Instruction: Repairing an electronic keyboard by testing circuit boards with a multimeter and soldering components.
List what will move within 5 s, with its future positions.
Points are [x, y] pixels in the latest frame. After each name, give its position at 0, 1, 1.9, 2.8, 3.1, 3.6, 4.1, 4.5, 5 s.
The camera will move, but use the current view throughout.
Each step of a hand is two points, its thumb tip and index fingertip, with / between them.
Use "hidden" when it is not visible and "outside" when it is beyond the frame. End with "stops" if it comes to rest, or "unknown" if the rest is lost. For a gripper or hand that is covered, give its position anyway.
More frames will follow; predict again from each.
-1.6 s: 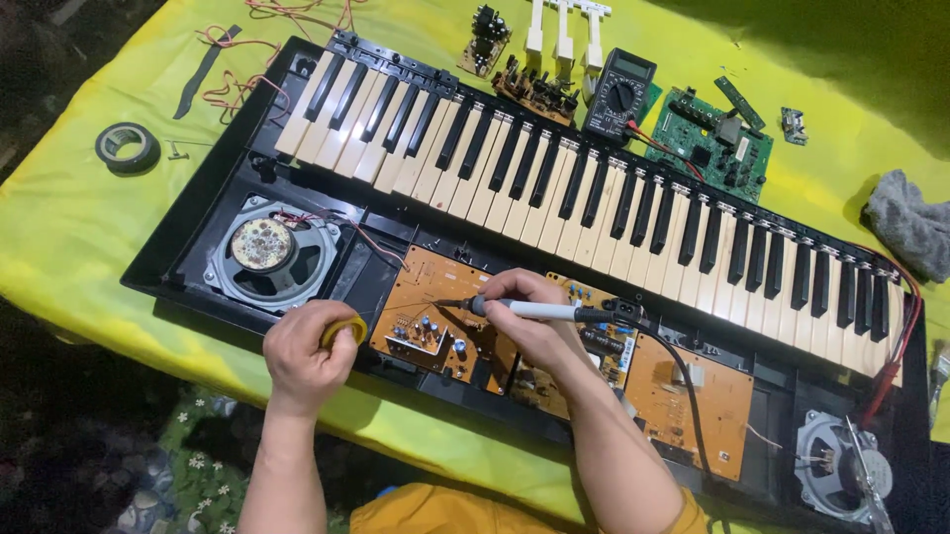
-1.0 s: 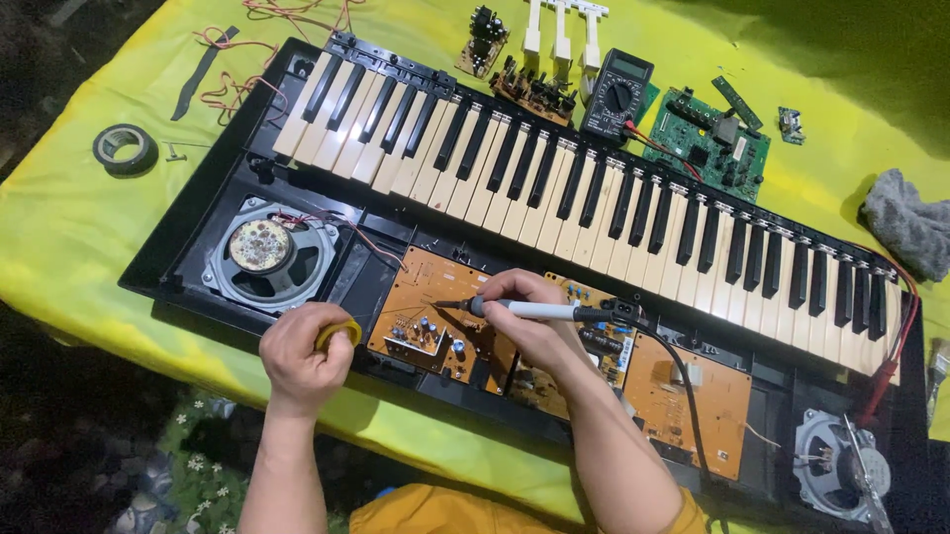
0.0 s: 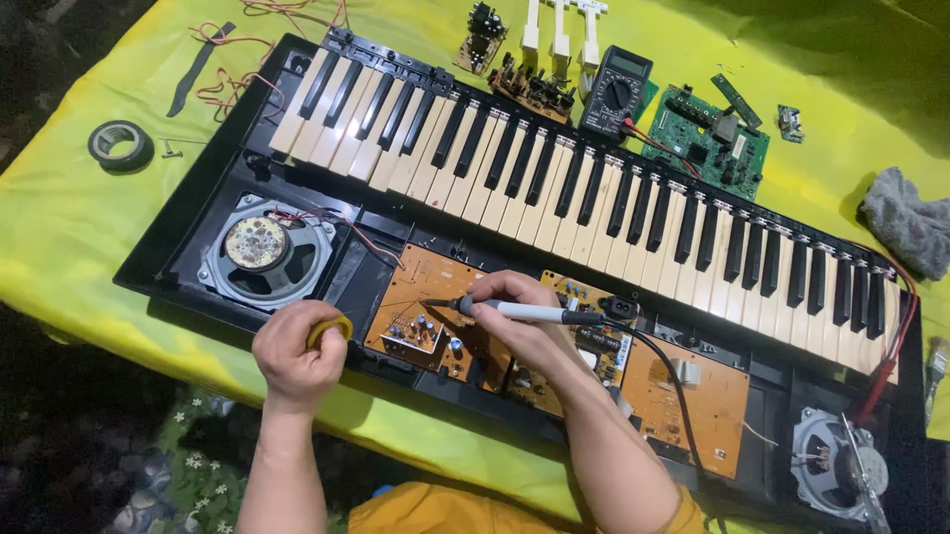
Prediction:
white and gray soldering iron: [514, 310] [510, 307] [498, 323] [490, 321] [488, 321] [504, 310] [511, 301] [503, 344] [459, 411]
yellow solder wire spool: [331, 331] [278, 326] [299, 360] [319, 352] [317, 351] [325, 357] [337, 353] stops
left hand: [334, 321]/[338, 320] [281, 312]/[280, 303] [304, 349]/[301, 336] [324, 341]/[323, 332] [320, 340]/[318, 330] [331, 343]/[330, 335] [343, 347]/[340, 335] stops
right hand: [477, 305]/[475, 297] [464, 312]/[465, 296] [445, 327]/[445, 307] [442, 323]/[443, 301] [439, 326]/[440, 306] [451, 319]/[455, 300] [461, 313]/[464, 298] [450, 341]/[450, 327] [418, 376]/[427, 366]

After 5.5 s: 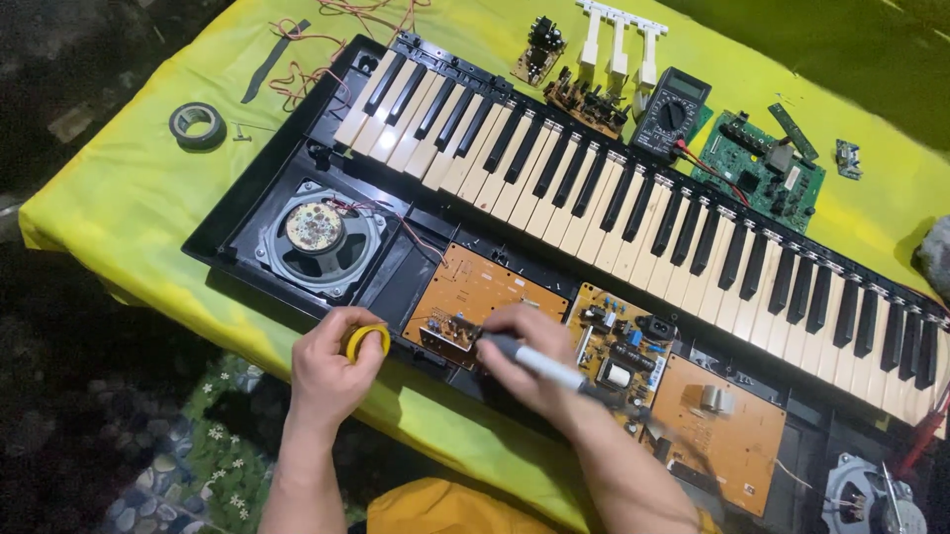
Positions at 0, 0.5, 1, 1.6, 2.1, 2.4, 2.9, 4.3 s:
white and gray soldering iron: [530, 359] [554, 266] [529, 252] [524, 254] [521, 258] stops
right hand: [482, 344]/[482, 331] [495, 283]/[504, 262] [475, 279]/[479, 277] [475, 276]/[478, 275] [466, 275]/[472, 272] [459, 275]/[466, 274] [463, 274]/[469, 274] [459, 284]/[465, 281]

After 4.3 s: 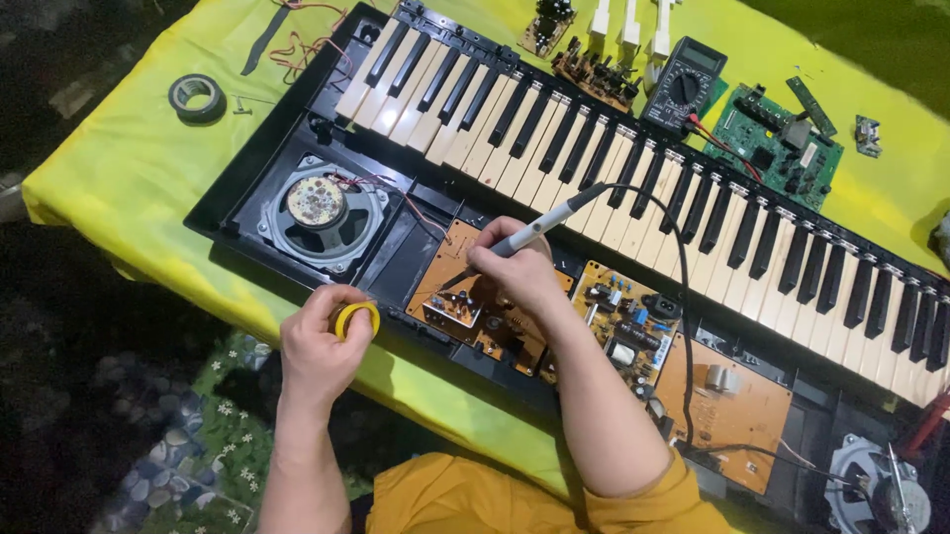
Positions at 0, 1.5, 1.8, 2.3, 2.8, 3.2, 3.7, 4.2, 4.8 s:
left hand: [360, 312]/[359, 302] [366, 314]/[365, 305] [371, 315]/[371, 306] [374, 314]/[375, 304] stops

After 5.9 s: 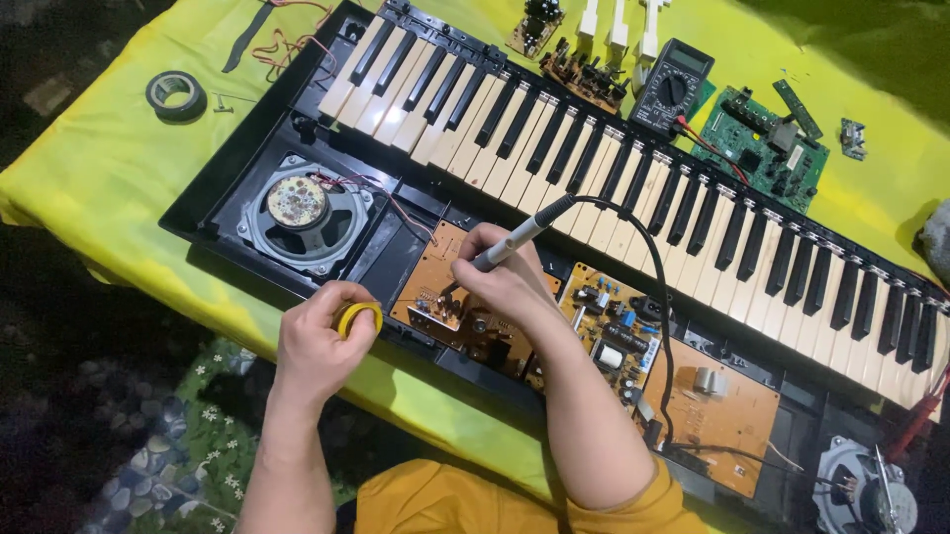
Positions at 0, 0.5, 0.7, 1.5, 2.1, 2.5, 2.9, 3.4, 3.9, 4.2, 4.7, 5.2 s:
white and gray soldering iron: [506, 246] [506, 248] [497, 263] [469, 286] [477, 279] [476, 279] [476, 281] [482, 279] [481, 275] [494, 273] [480, 273] [487, 269]
yellow solder wire spool: [359, 320] [359, 321] [362, 321] [372, 323] [378, 325] [382, 326] [379, 326] [382, 328] [383, 327] [374, 332] [380, 326] [381, 318]
left hand: [367, 315]/[368, 305] [366, 313]/[368, 304] [369, 314]/[372, 306] [377, 314]/[383, 307] [384, 318]/[390, 309] [390, 316]/[397, 308] [386, 316]/[392, 308] [389, 319]/[394, 310] [391, 319]/[396, 309] [382, 323]/[387, 317] [388, 318]/[393, 310] [391, 310]/[396, 303]
right hand: [456, 268]/[458, 268] [454, 271]/[456, 272] [442, 286]/[446, 286] [428, 293]/[440, 294] [434, 295]/[447, 297] [435, 291]/[448, 292] [435, 294]/[450, 295] [441, 293]/[453, 295] [440, 293]/[452, 294] [448, 293]/[457, 294] [439, 296]/[450, 295] [447, 293]/[456, 291]

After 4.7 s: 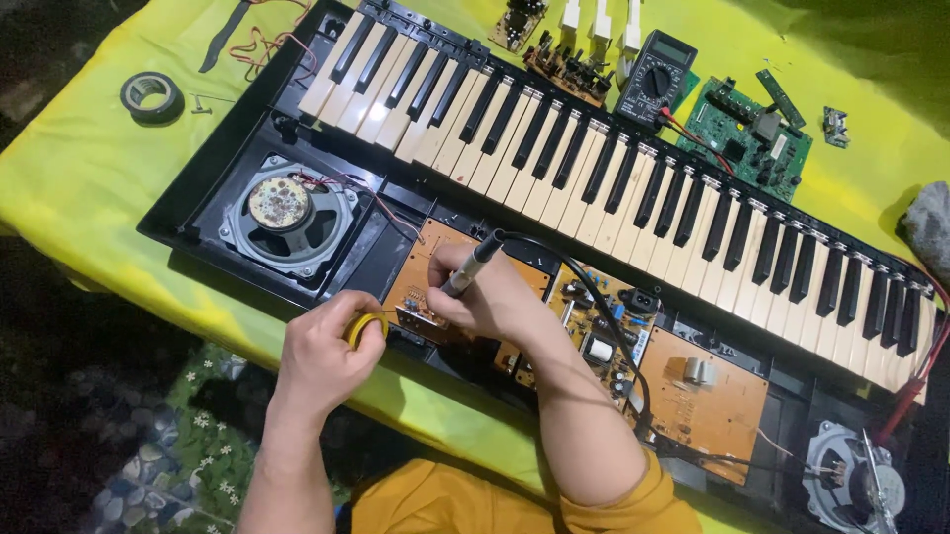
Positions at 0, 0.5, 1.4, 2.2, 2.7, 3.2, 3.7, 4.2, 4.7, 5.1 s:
white and gray soldering iron: [466, 273] [473, 269] [471, 268] [477, 266] [476, 266] [468, 267] [468, 267] [466, 268] [540, 265] [645, 401]
yellow solder wire spool: [367, 329] [367, 321] [366, 320] [363, 318] [366, 315] [352, 307] [359, 312] [356, 314] [325, 341] [403, 403]
left hand: [374, 321]/[379, 313] [377, 312]/[382, 306] [372, 314]/[381, 304] [369, 311]/[375, 304] [372, 308]/[380, 301] [360, 301]/[368, 292] [368, 306]/[376, 298] [364, 308]/[373, 300] [340, 331]/[339, 321] [402, 392]/[397, 375]
right hand: [425, 297]/[437, 296] [433, 294]/[442, 292] [431, 297]/[441, 292] [436, 290]/[441, 287] [436, 293]/[442, 289] [427, 294]/[429, 290] [427, 293]/[429, 290] [423, 294]/[422, 289] [455, 295]/[456, 292] [566, 380]/[551, 357]

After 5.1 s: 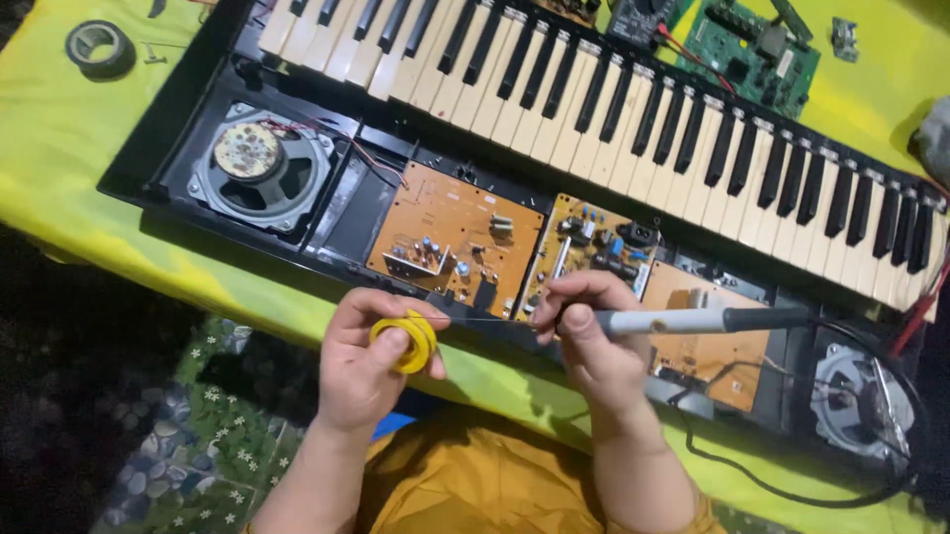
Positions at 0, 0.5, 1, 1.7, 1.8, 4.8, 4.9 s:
white and gray soldering iron: [653, 320] [610, 386] [614, 387] [644, 354] [678, 353] [670, 380] [664, 375]
yellow solder wire spool: [402, 343] [439, 398] [432, 424] [438, 377] [415, 350] [591, 380] [588, 379]
left hand: [400, 331]/[393, 315] [444, 390]/[437, 371] [440, 415]/[430, 394] [446, 362]/[439, 347] [426, 339]/[418, 328] [603, 418]/[611, 384] [613, 422]/[626, 367]
right hand: [569, 306]/[552, 286] [521, 376]/[526, 364] [533, 384]/[540, 380] [591, 336]/[593, 342] [633, 330]/[631, 329] [613, 385]/[602, 354] [603, 381]/[598, 354]

